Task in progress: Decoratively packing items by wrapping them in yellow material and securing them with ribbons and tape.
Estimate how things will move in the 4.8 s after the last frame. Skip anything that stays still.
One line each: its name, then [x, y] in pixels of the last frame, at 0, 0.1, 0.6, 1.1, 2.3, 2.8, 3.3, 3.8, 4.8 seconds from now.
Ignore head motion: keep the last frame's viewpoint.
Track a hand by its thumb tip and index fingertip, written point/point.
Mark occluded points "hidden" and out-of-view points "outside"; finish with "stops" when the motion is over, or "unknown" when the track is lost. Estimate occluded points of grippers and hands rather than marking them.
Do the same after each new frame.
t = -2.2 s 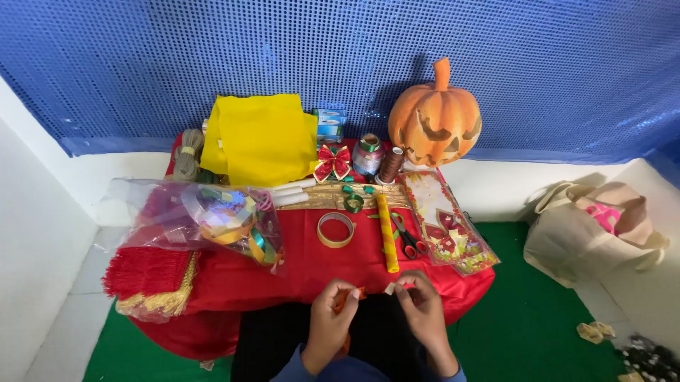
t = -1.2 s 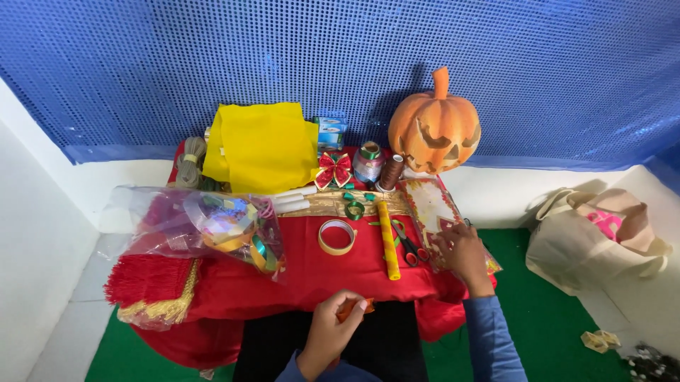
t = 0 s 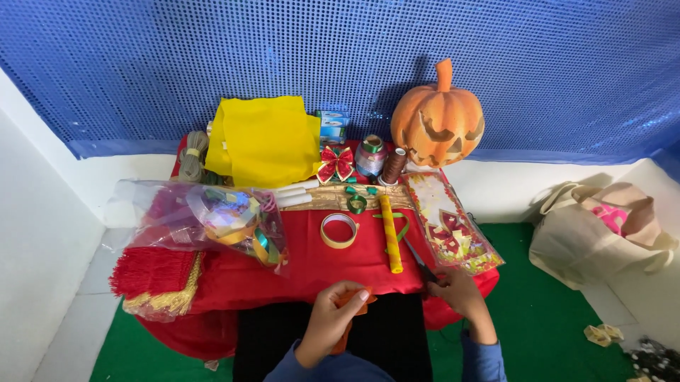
black-handled scissors: [424, 270] [429, 273] [409, 345] [409, 346] [393, 339] [392, 337] [393, 338] [394, 340] [396, 344]
left hand: [364, 292]/[370, 293] [364, 290]/[371, 293] [370, 307]/[372, 306] [368, 311]/[371, 307] [372, 311]/[372, 311] [372, 308]/[373, 306] [372, 310]/[373, 308] stops
right hand: [431, 288]/[432, 279] [436, 294]/[437, 279] [425, 376]/[393, 352] outside/[390, 354] outside/[383, 354] [397, 368]/[384, 354] outside/[385, 361] outside/[386, 363] outside/[384, 363]

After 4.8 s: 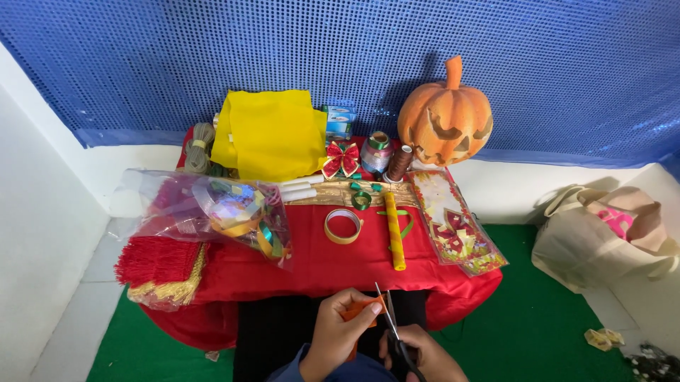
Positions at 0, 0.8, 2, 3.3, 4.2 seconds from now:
right hand: [403, 379]/[385, 358] [400, 381]/[386, 359] [394, 376]/[380, 360] [394, 377]/[380, 364] [383, 381]/[384, 363]

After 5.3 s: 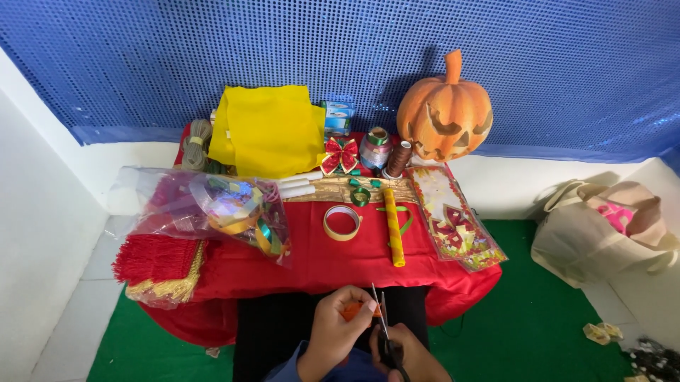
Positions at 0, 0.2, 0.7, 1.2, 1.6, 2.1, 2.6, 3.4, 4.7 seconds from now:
orange ribbon: [354, 311] [354, 311] [355, 312] [358, 313] [357, 311] [357, 311] [355, 309] [359, 303] [370, 312]
black-handled scissors: [387, 338] [387, 339] [387, 336] [389, 337] [389, 336] [388, 336] [387, 331] [410, 315] [418, 295]
left hand: [372, 307]/[374, 305] [374, 308]/[375, 309] [374, 310]/[375, 310] [377, 311]/[377, 312] [376, 311]/[375, 312] [377, 311]/[375, 312] [374, 307]/[374, 306] [354, 287]/[361, 293] [372, 300]/[377, 304]
right hand: [388, 372]/[378, 363] [386, 372]/[380, 363] [387, 376]/[382, 360] [387, 373]/[383, 363] [392, 371]/[370, 339] [395, 374]/[384, 362] [370, 375]/[380, 357] [400, 352]/[387, 331] [380, 304]/[380, 300]

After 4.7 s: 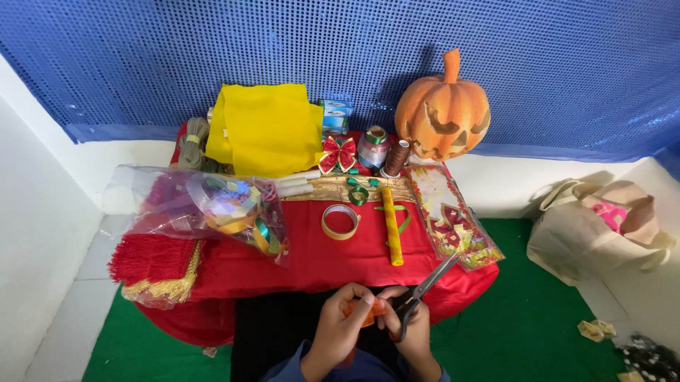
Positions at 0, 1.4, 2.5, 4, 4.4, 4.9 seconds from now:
orange ribbon: [370, 311] [356, 304] [366, 311] [367, 304] [380, 303] [380, 312]
black-handled scissors: [418, 294] [368, 319] [417, 297] [431, 296] [446, 291] [449, 292]
left hand: [371, 299]/[377, 302] [353, 288]/[360, 293] [368, 299]/[371, 300] [374, 307]/[376, 304] [365, 293]/[374, 304] [362, 296]/[372, 310]
right hand: [379, 303]/[380, 299] [360, 347]/[350, 303] [383, 317]/[382, 302] [396, 306]/[394, 303] [410, 296]/[407, 294] [414, 295]/[411, 291]

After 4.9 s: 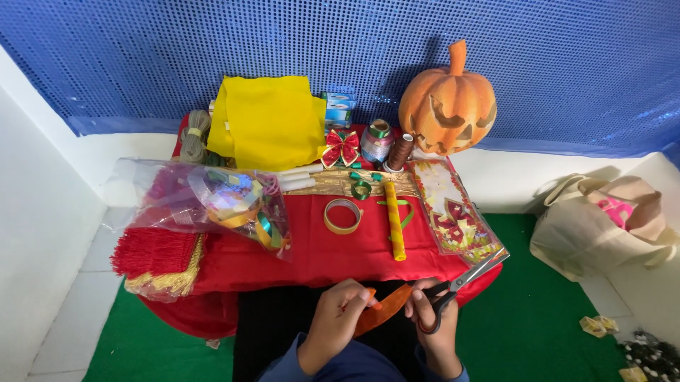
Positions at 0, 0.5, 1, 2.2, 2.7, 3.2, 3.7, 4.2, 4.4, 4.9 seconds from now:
orange ribbon: [382, 309] [382, 302] [379, 322] [367, 309] [367, 308] [366, 308] [366, 308] [366, 306] [366, 304] [363, 300]
black-handled scissors: [453, 289] [454, 288] [428, 299] [391, 333] [392, 333] [389, 332] [388, 332] [387, 332] [385, 329] [387, 316]
left hand: [365, 293]/[374, 307] [373, 302]/[381, 292] [370, 306]/[374, 329] [375, 315]/[376, 334] [376, 314]/[376, 335] [376, 311]/[375, 335] [373, 313]/[373, 335] [372, 311]/[370, 335] [373, 309]/[370, 334] [371, 306]/[370, 328]
right hand: [417, 292]/[414, 288] [418, 292]/[416, 288] [405, 326]/[405, 312] outside/[398, 360] outside/[397, 359] outside/[397, 358] [392, 370]/[392, 358] [391, 377]/[392, 358] [385, 373]/[387, 357] [375, 352]/[378, 329]

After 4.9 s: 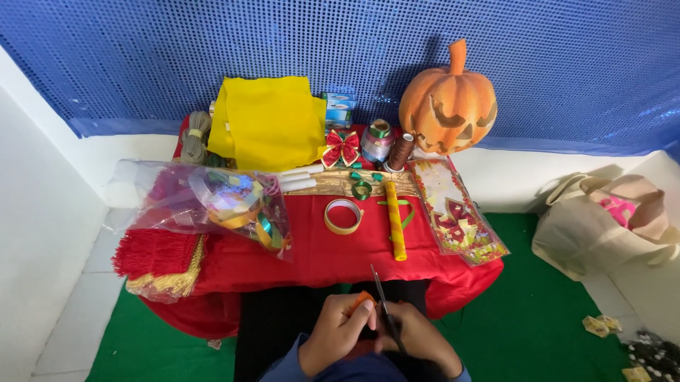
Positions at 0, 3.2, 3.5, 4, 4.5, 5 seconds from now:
orange ribbon: [362, 300] [325, 124] [344, 117] hidden hidden hidden
yellow wrapped tube: [395, 221] [382, 169] [372, 126] [373, 108] [365, 104] [361, 93]
left hand: [370, 305]/[370, 327] [346, 125]/[334, 118] [327, 100]/[350, 90] [350, 128]/[352, 121] [358, 127]/[367, 123] [368, 125]/[364, 122]
right hand: [375, 351]/[378, 328] [385, 167]/[381, 166] [385, 147]/[382, 141] [388, 129]/[390, 118] [381, 126]/[383, 116] [371, 124]/[375, 103]

